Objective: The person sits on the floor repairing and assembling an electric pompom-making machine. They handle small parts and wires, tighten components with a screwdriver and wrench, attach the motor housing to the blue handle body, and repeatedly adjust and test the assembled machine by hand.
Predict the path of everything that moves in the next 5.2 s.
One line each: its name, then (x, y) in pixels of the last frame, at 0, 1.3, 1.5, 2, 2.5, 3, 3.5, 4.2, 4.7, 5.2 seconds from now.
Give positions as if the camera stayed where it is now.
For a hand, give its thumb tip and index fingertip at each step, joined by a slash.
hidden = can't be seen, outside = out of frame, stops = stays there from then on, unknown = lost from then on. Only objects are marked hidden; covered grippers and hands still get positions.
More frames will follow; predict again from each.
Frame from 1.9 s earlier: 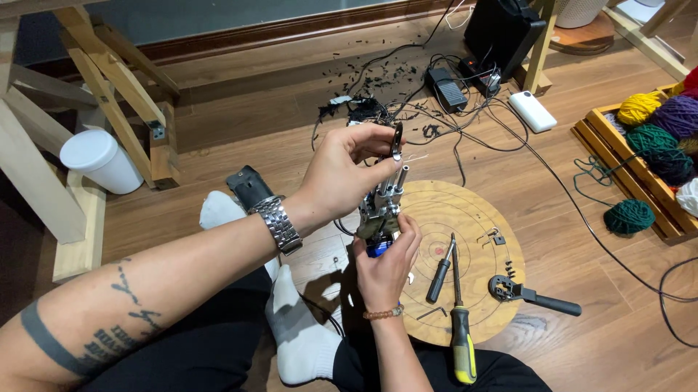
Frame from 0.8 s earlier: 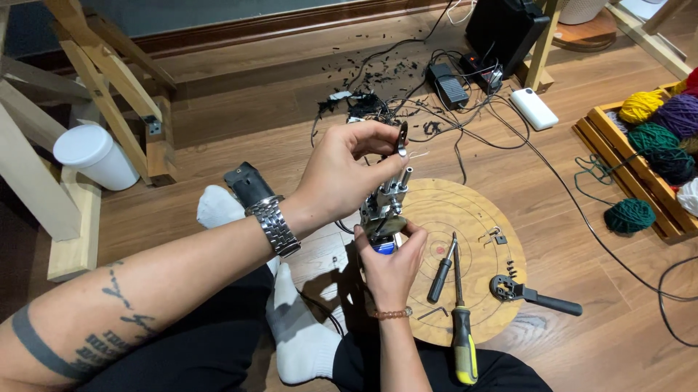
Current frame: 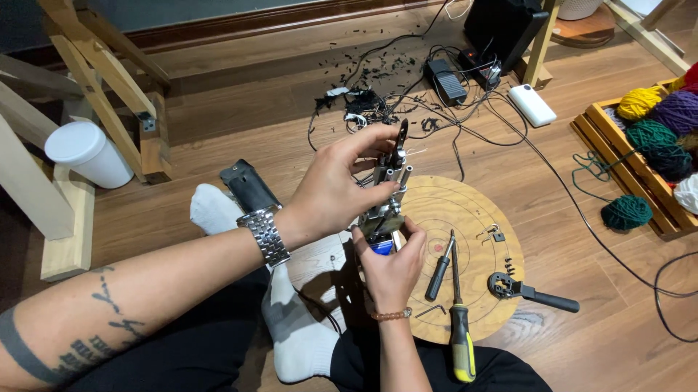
left hand: (392, 186)/(402, 128) (371, 183)/(399, 145) (371, 184)/(398, 145) (373, 187)/(396, 145) (378, 190)/(397, 146) (381, 190)/(401, 145) (381, 188)/(400, 145) stops

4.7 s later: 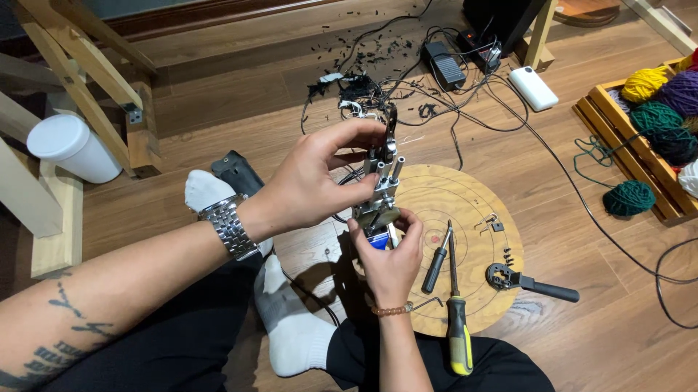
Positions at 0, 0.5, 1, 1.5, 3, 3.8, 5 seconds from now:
metal tufting machine with blue handle: (376, 200) (375, 200) (378, 200) (377, 200) (378, 208) (378, 207) (388, 219)
left hand: (373, 181)/(391, 132) (375, 178)/(390, 130) (380, 178)/(395, 132) (381, 176)/(393, 134) (387, 191)/(390, 135) (379, 192)/(385, 135) (386, 185)/(388, 120)

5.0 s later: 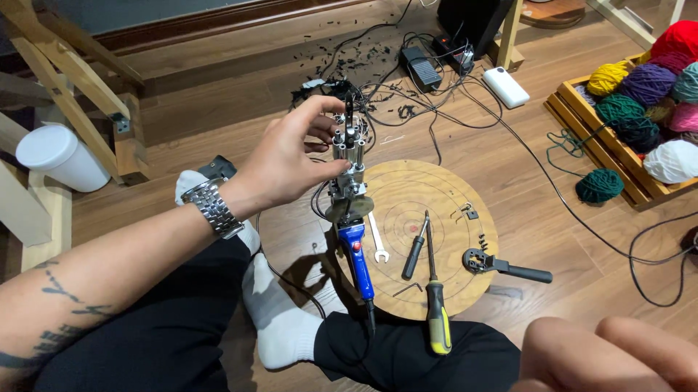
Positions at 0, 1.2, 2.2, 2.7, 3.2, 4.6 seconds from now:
left hand: (346, 166)/(344, 106) (348, 172)/(347, 106) (343, 173)/(347, 130) (344, 169)/(347, 131) (345, 164)/(349, 128) (346, 149)/(346, 125)

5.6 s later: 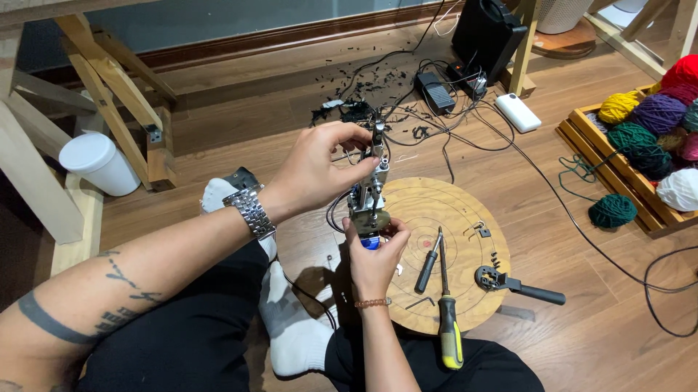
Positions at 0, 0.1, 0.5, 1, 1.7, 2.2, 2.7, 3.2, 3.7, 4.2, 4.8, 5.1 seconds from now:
right hand: (341, 222)/(388, 221) (339, 225)/(389, 220) (338, 228)/(388, 219) (343, 224)/(383, 227) (342, 227)/(390, 217) (342, 233)/(390, 208) (339, 229)/(389, 213) (342, 223)/(389, 213) (342, 235)/(387, 206) stops

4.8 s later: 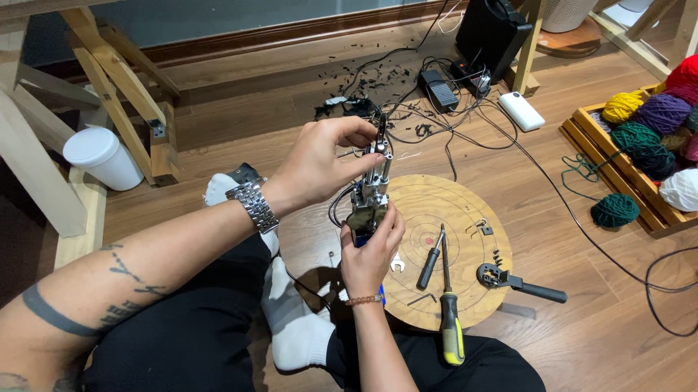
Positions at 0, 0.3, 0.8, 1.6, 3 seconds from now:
left hand: (380, 160)/(381, 137) (379, 159)/(381, 137) (379, 159)/(382, 138) (373, 179)/(377, 136) (363, 188)/(359, 141)

